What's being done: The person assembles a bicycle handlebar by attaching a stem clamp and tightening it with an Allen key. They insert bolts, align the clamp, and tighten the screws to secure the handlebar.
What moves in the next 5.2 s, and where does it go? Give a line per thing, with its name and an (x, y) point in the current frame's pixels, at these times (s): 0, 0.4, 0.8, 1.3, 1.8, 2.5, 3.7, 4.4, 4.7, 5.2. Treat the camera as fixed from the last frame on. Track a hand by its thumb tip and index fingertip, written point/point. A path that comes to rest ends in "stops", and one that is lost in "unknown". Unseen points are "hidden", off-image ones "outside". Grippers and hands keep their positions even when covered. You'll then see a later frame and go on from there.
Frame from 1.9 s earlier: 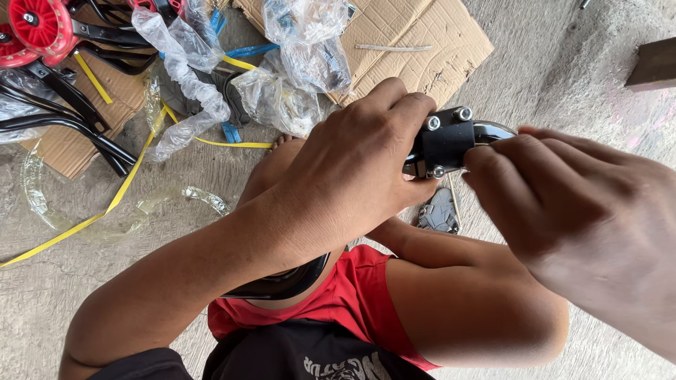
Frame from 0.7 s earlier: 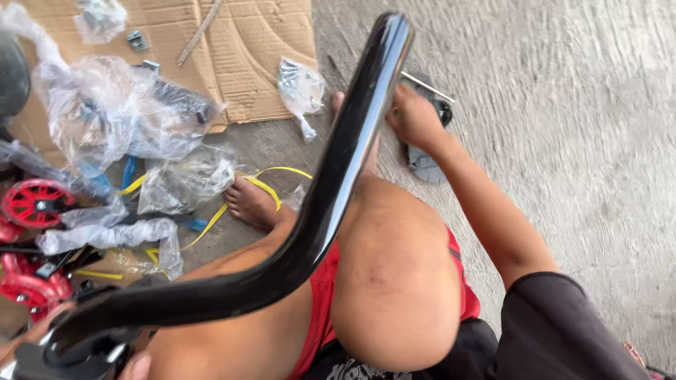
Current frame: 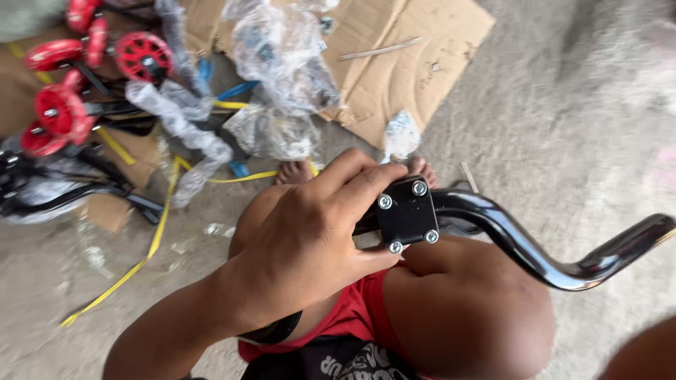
black handlebar with stem clamp: (406, 213) (418, 259) (415, 270) (423, 273) (424, 269) (426, 272) (429, 271) (430, 277) stops
long silver Allen key: hidden (581, 351) (588, 353) (594, 375) (599, 352) (572, 361) (605, 308) (603, 346) (602, 357) (604, 343)
left hand: (397, 256)/(403, 169) (396, 298)/(393, 230) (395, 306)/(384, 246) (402, 305)/(391, 246) (401, 300)/(389, 246) (405, 303)/(398, 245) (406, 304)/(396, 251) (415, 314)/(402, 246) (410, 311)/(400, 248) (413, 310)/(396, 250)
right hand: (430, 292)/(430, 265) (499, 357)/(491, 320) outside/(585, 363) outside outside/(649, 362) outside/(595, 361) outside outside outside outside/(636, 374)

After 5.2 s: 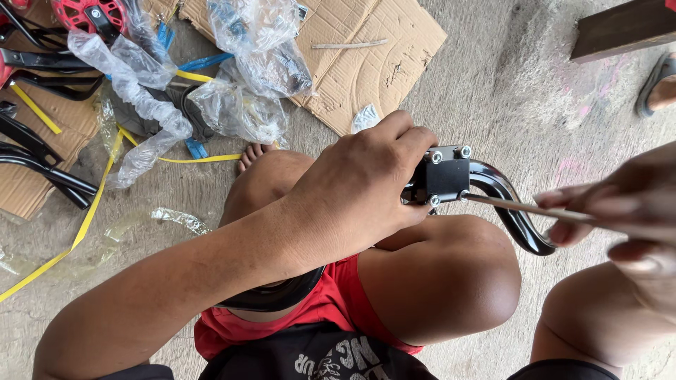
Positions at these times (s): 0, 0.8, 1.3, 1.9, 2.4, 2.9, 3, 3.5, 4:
black handlebar with stem clamp: (447, 176) (449, 181) (448, 180) (446, 178) (446, 178) (435, 184) (429, 187) (428, 184) (430, 181)
long silver Allen key: (576, 217) (579, 227) (577, 226) (575, 210) (574, 216) (597, 216) (594, 224) (575, 208) (558, 204)
left hand: (429, 211)/(418, 154) (428, 212)/(422, 153) (432, 210)/(422, 154) (429, 211)/(420, 153) (431, 212)/(421, 154) (426, 219)/(426, 167) (422, 224)/(426, 171) (419, 224)/(426, 164) (421, 220)/(421, 160)
right hand: (591, 251)/(596, 238) (591, 264)/(584, 236) (572, 255)/(554, 224) (546, 244)/(539, 184) (534, 221)/(554, 195) (648, 228)/(600, 197) (618, 238)/(586, 207) (512, 221)/(528, 201) (474, 214)/(503, 196)

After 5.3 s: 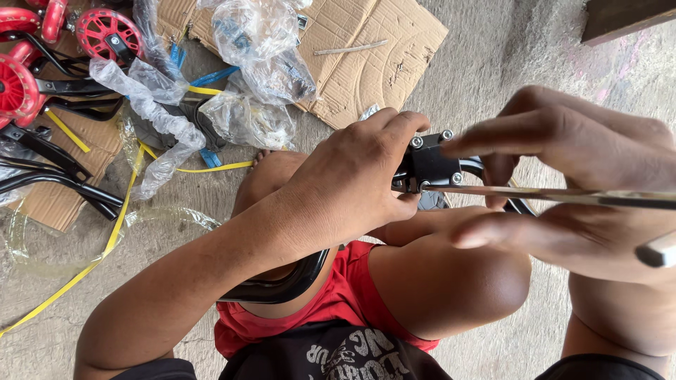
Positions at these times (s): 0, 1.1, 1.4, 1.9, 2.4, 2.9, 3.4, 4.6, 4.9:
black handlebar with stem clamp: (434, 161) (431, 161) (432, 159) (439, 155) (443, 153) (447, 152) stops
long silver Allen key: (555, 195) (534, 214) (538, 216) (551, 95) (536, 102) (543, 126) (540, 106) (550, 108) (559, 130)
left hand: (416, 200)/(420, 123) (413, 196)/(416, 127) (417, 194)/(416, 132) (422, 191)/(419, 129) (424, 189)/(415, 121) (420, 180)/(415, 122) (423, 183)/(416, 131) stops
right hand: (462, 230)/(469, 156) (478, 211)/(477, 178) (474, 210)/(480, 179) (553, 101)/(527, 98) (501, 124)/(510, 105) (507, 152)/(525, 98) (480, 138)/(470, 100) (512, 138)/(529, 114) (519, 140)/(525, 124)

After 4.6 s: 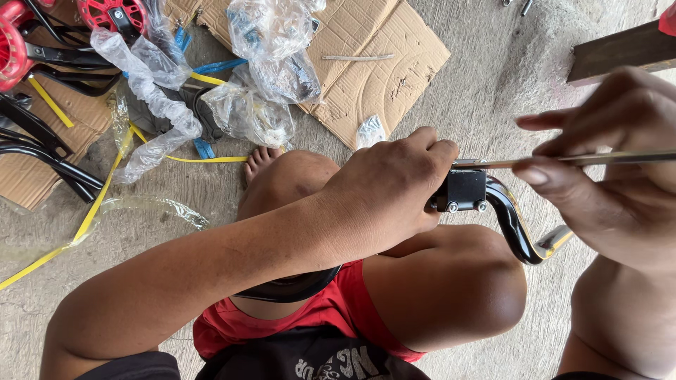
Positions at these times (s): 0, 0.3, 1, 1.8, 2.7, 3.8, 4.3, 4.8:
black handlebar with stem clamp: (465, 187) (464, 186) (466, 191) (464, 192) (464, 193) (468, 205) stops
long silver Allen key: (570, 160) (572, 180) (578, 166) (588, 168) (590, 177) (589, 190) (584, 199) (581, 192)
left hand: (431, 211)/(434, 165) (430, 212)/(436, 161) (432, 215)/(433, 168) (435, 218)/(436, 167) (437, 220)/(437, 169) (432, 230)/(450, 174) (429, 230)/(446, 175) (429, 229)/(443, 177)
right hand: (532, 183)/(549, 163) (534, 184)/(541, 169) (578, 192)/(569, 174) (634, 188)/(589, 177) (571, 171)/(556, 158) (595, 165)/(575, 158) (601, 167)/(581, 158) (606, 167)/(587, 155)

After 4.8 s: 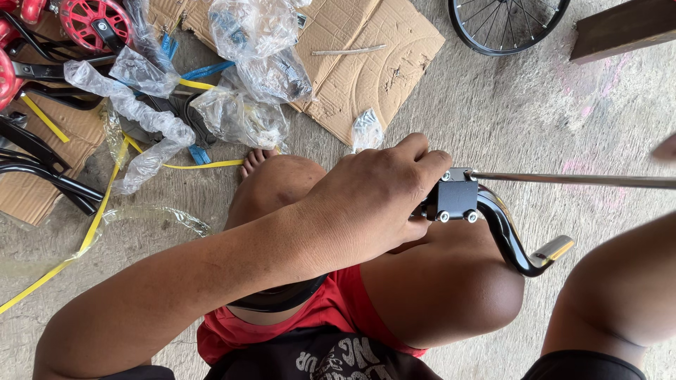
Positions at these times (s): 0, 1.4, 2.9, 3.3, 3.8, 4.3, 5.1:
black handlebar with stem clamp: (456, 196) (384, 71) outside (412, 3) (410, 11) outside outside
long silver Allen key: (579, 179) (479, 148) (447, 87) (454, 105) (436, 111) (465, 134) (449, 91)
left hand: (422, 225)/(433, 170) (336, 66)/(342, 30) (420, 22)/outside (418, 43)/outside (420, 51)/outside (442, 27)/outside outside
right hand: (604, 151)/(584, 139) (591, 216)/(542, 219) (476, 170)/(483, 112) (480, 170)/(491, 136) (464, 187)/(444, 169) (542, 192)/(477, 193) (470, 144)/(461, 135)

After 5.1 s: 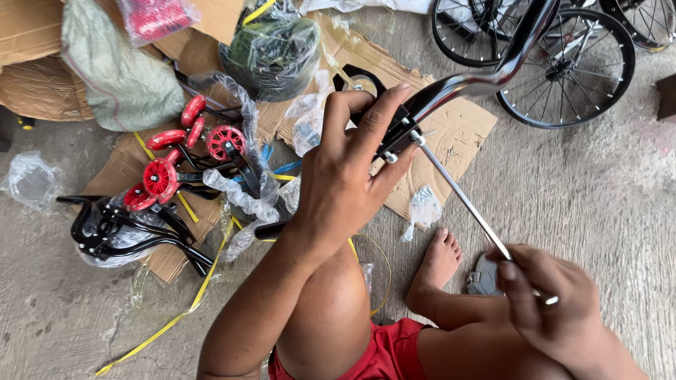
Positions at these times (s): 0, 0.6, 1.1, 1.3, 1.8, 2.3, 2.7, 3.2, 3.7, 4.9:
black handlebar with stem clamp: (396, 129) (393, 134) (385, 133) (390, 143) (397, 150) (399, 154) (398, 152) (398, 157) (396, 147) (385, 149)
long silver Allen key: (475, 213) (482, 216) (456, 226) (456, 223) (469, 216) (453, 221) (457, 213) (465, 231) (459, 222) (461, 224)
left hand: (413, 148)/(396, 86) (410, 157)/(393, 94) (397, 156)/(382, 101) (401, 160)/(387, 107) (409, 168)/(396, 116) (412, 174)/(398, 119) (409, 171)/(396, 119) (408, 171)/(399, 121) (408, 163)/(393, 113) (399, 159)/(379, 113)
right hand: (503, 264)/(495, 253) (524, 310)/(500, 295) (486, 296)/(479, 253) (496, 308)/(478, 285) (500, 257)/(516, 257) (479, 280)/(457, 272) (490, 268)/(490, 251) (516, 276)/(503, 264) (497, 290)/(493, 258) (492, 279)/(522, 272)

